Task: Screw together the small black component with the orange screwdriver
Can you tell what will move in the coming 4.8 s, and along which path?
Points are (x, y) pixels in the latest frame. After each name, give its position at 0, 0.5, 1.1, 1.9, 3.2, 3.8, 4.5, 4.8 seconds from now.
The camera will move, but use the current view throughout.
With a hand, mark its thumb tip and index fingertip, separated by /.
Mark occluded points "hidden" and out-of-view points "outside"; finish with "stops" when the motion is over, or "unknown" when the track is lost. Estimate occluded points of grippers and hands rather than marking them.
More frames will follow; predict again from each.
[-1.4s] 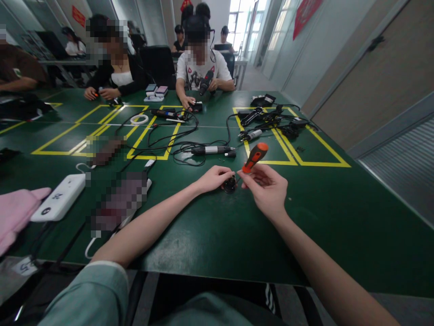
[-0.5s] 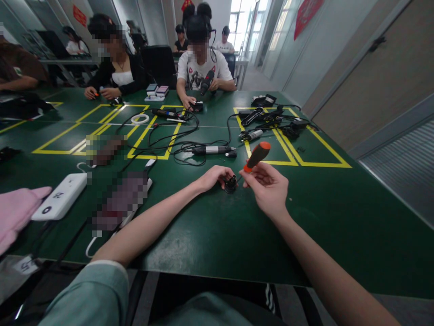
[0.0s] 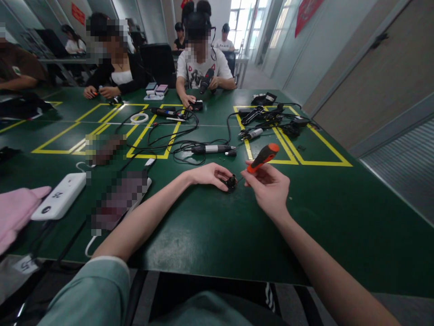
right hand: (237, 172)/(244, 164) (236, 173)/(243, 169) (238, 173)/(245, 167) (236, 173)/(245, 164) (238, 173)/(246, 173) (239, 171)/(247, 166) (240, 171)/(247, 166) (238, 171)/(252, 171)

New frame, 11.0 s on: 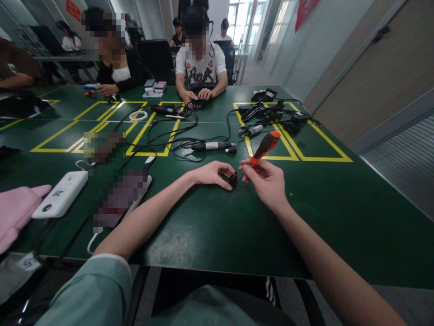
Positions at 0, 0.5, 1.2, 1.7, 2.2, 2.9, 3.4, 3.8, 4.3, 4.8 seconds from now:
orange and black screwdriver: (258, 155) (265, 147) (247, 156) (245, 158) (262, 149) (266, 156) (252, 157) (250, 162) (248, 160) (245, 156)
small black component: (233, 179) (228, 178) (228, 176) (226, 175) (228, 170) (228, 174) (230, 177) stops
left hand: (232, 193)/(235, 180) (236, 176)/(230, 181) (230, 174)/(230, 179) (228, 174)/(229, 179) (229, 181)/(231, 170) (236, 190)/(229, 177) (226, 175)/(230, 176) (228, 174)/(229, 179) stops
right hand: (240, 165)/(240, 164) (251, 156)/(246, 164) (230, 176)/(240, 177) (232, 174)/(236, 176) (249, 158)/(247, 166) (249, 164)/(241, 167) (239, 169)/(232, 170) (235, 173)/(240, 172) (236, 171)/(234, 172) (234, 170)/(240, 164)

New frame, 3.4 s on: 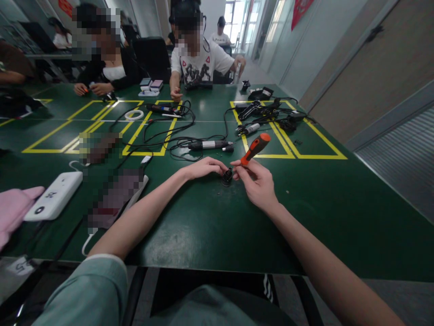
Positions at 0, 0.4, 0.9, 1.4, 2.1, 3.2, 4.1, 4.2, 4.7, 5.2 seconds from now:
right hand: (236, 168)/(229, 169) (231, 172)/(237, 171) (233, 170)/(231, 171) (231, 169)/(237, 162) (231, 166)/(233, 166) (234, 167)/(237, 158) (236, 166)/(237, 156) (236, 167)/(243, 160) (235, 167)/(243, 162) (232, 168)/(241, 159)

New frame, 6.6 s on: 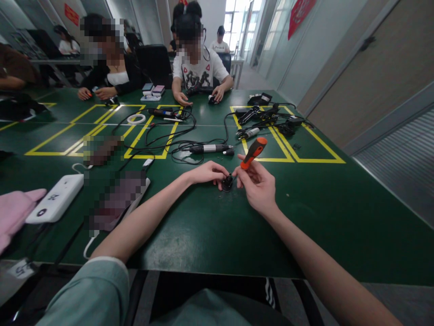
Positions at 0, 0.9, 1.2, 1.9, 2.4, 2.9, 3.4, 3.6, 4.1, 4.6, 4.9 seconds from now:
orange and black screwdriver: (248, 160) (247, 160) (247, 159) (248, 159) (243, 160) (243, 161) (245, 161) (243, 161) stops

